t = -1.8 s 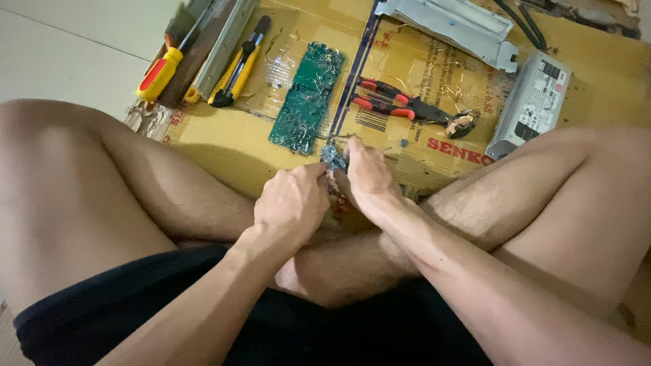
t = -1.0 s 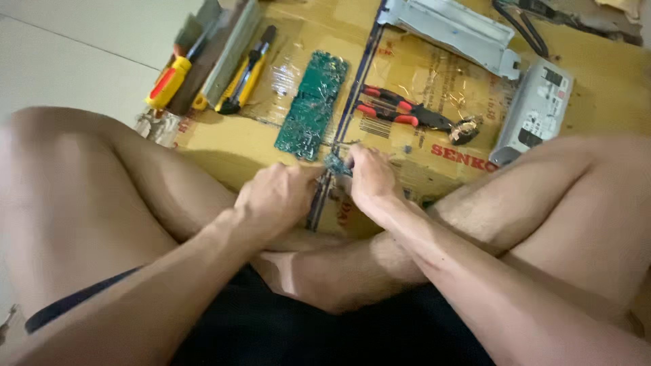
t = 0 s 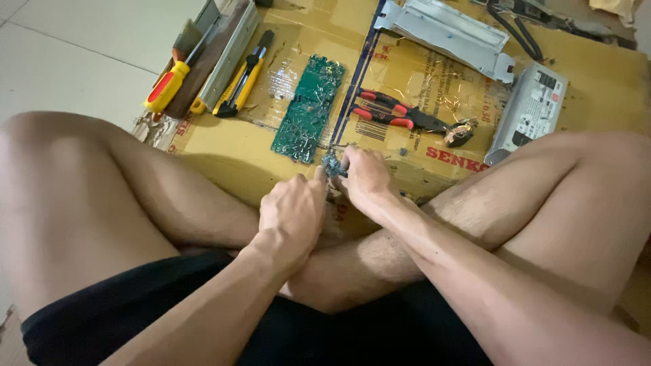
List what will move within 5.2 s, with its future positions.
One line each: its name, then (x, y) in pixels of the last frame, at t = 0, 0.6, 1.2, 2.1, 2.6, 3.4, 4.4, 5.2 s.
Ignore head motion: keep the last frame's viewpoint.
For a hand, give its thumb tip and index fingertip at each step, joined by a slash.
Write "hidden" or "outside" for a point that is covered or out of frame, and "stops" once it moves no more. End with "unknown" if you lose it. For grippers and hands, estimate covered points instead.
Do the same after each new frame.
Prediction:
small blue-green circuit board piece: (333, 165) (333, 162) (334, 163) (334, 163) (334, 163) (332, 166) (334, 166) (382, 135)
thin metal screwdriver: (320, 172) (317, 168) (317, 170) (317, 166) (319, 164) hidden (324, 170) (284, 158)
left hand: (315, 183)/(319, 182) (311, 177)/(320, 172) (315, 177)/(325, 173) (307, 173)/(316, 169) (310, 174)/(319, 168) (312, 194)/(328, 192) (320, 175)/(323, 174) (294, 159)/(295, 165)
right hand: (342, 168)/(346, 171) (340, 184)/(347, 175) (338, 182)/(347, 173) (340, 182)/(346, 175) (341, 181)/(346, 172) (338, 179)/(345, 170) (346, 168)/(341, 177) (382, 146)/(383, 145)

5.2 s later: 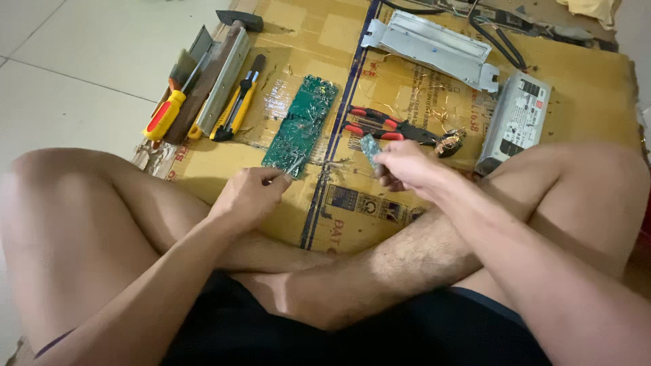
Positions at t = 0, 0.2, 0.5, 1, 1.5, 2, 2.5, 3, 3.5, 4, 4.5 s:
long green circuit board: (300, 126) (300, 126) (300, 126) (300, 126) (300, 126) (325, 102) (307, 173) (292, 164) (293, 167) (293, 165) (296, 158)
small blue-green circuit board piece: (371, 151) (352, 182) (343, 176) (333, 175) (224, 119) stops
thin metal screwdriver: (279, 179) (284, 178) (289, 181) (296, 193) (294, 199) (294, 193) (293, 183) (298, 182) hidden hidden hidden
left hand: (288, 180)/(289, 185) (287, 182)/(292, 186) (288, 190)/(291, 194) (291, 202)/(291, 207) (287, 209)/(290, 210) (290, 203)/(291, 203) (284, 201)/(289, 202) (286, 199)/(296, 201) (287, 197)/(297, 198) (284, 191)/(295, 196) (301, 181)/(310, 173)
right hand: (372, 162)/(374, 160) (362, 181)/(360, 187) (349, 189)/(351, 190) (344, 180)/(338, 189) (266, 145)/(283, 135) (298, 140)/(305, 136) (331, 188)/(338, 191) (319, 189)/(333, 178) (310, 216)/(332, 170) (302, 221)/(332, 170) (303, 216)/(333, 171)

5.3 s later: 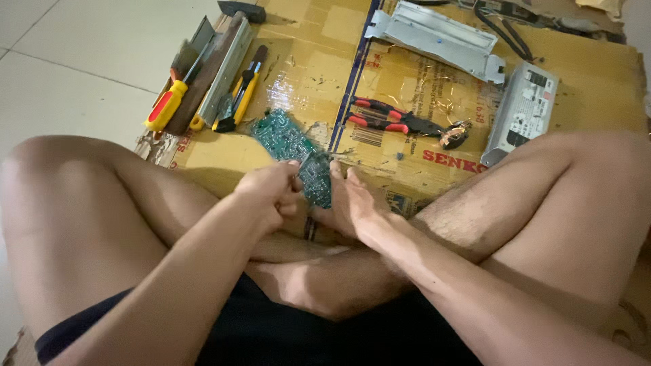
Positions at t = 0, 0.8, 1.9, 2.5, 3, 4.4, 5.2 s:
long green circuit board: (300, 156) (318, 164) (315, 161) stops
left hand: (296, 164)/(299, 170) (294, 172)/(303, 173) (301, 174)/(312, 175) (300, 180)/(308, 180) (297, 168)/(308, 171) (303, 174)/(309, 176) (303, 172)/(308, 169)
right hand: (336, 168)/(350, 170) (335, 193)/(351, 165) (338, 184)/(341, 169) (345, 165)/(346, 166) (330, 196)/(346, 169) (339, 199)/(352, 167) (346, 170)/(349, 164)

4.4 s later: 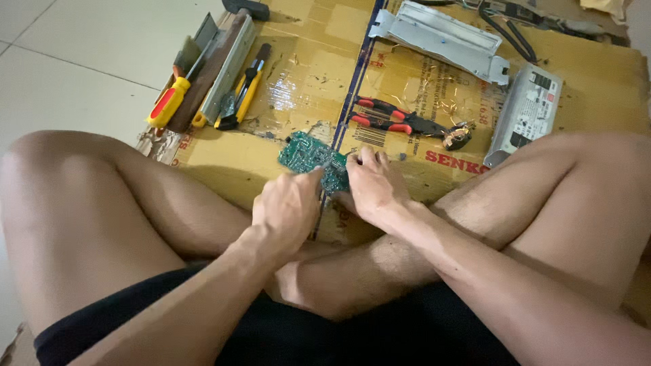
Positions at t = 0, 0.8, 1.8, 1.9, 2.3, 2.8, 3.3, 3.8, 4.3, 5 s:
long green circuit board: (316, 162) (314, 161) (315, 163) (316, 163) (315, 164) (320, 165) (318, 164) (317, 162) (319, 164) (339, 176)
left hand: (304, 173)/(310, 175) (304, 171)/(309, 167) (296, 168)/(299, 170) (296, 169)/(300, 170) (294, 167)/(298, 163) (290, 163)/(294, 167) (294, 167)/(304, 167) (298, 166)/(307, 163) (295, 162)/(299, 168) (316, 170)/(328, 166)
right hand: (339, 198)/(353, 167) (347, 169)/(351, 164) (332, 199)/(353, 163) (331, 198)/(352, 163) (349, 183)/(350, 166) (330, 190)/(346, 171) (336, 196)/(352, 166) (336, 201)/(354, 167) (332, 179)/(352, 167) (325, 171)/(341, 181)

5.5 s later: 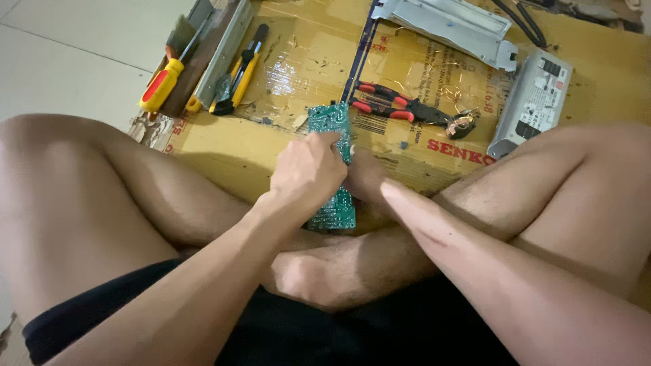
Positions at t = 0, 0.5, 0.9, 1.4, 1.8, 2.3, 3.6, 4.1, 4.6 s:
left hand: (328, 151)/(341, 149) (329, 150)/(339, 150) (332, 159)/(343, 153) (331, 156)/(342, 156) (323, 152)/(336, 149) (298, 161)/(306, 157) (305, 161)/(309, 155) (306, 172)/(313, 165) (305, 161)/(314, 160)

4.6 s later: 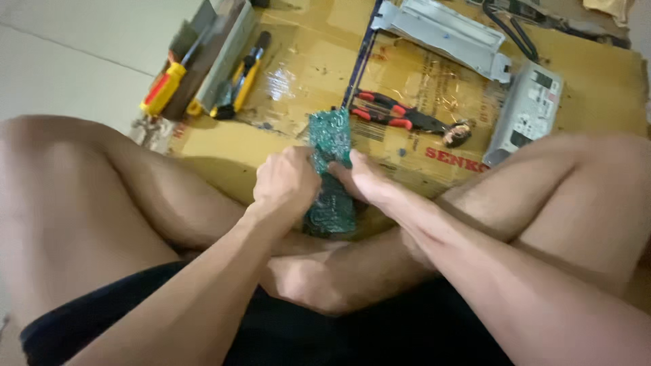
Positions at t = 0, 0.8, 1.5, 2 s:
left hand: (309, 163)/(318, 163) (305, 163)/(311, 154) (304, 169)/(312, 166) (308, 180)/(318, 177)

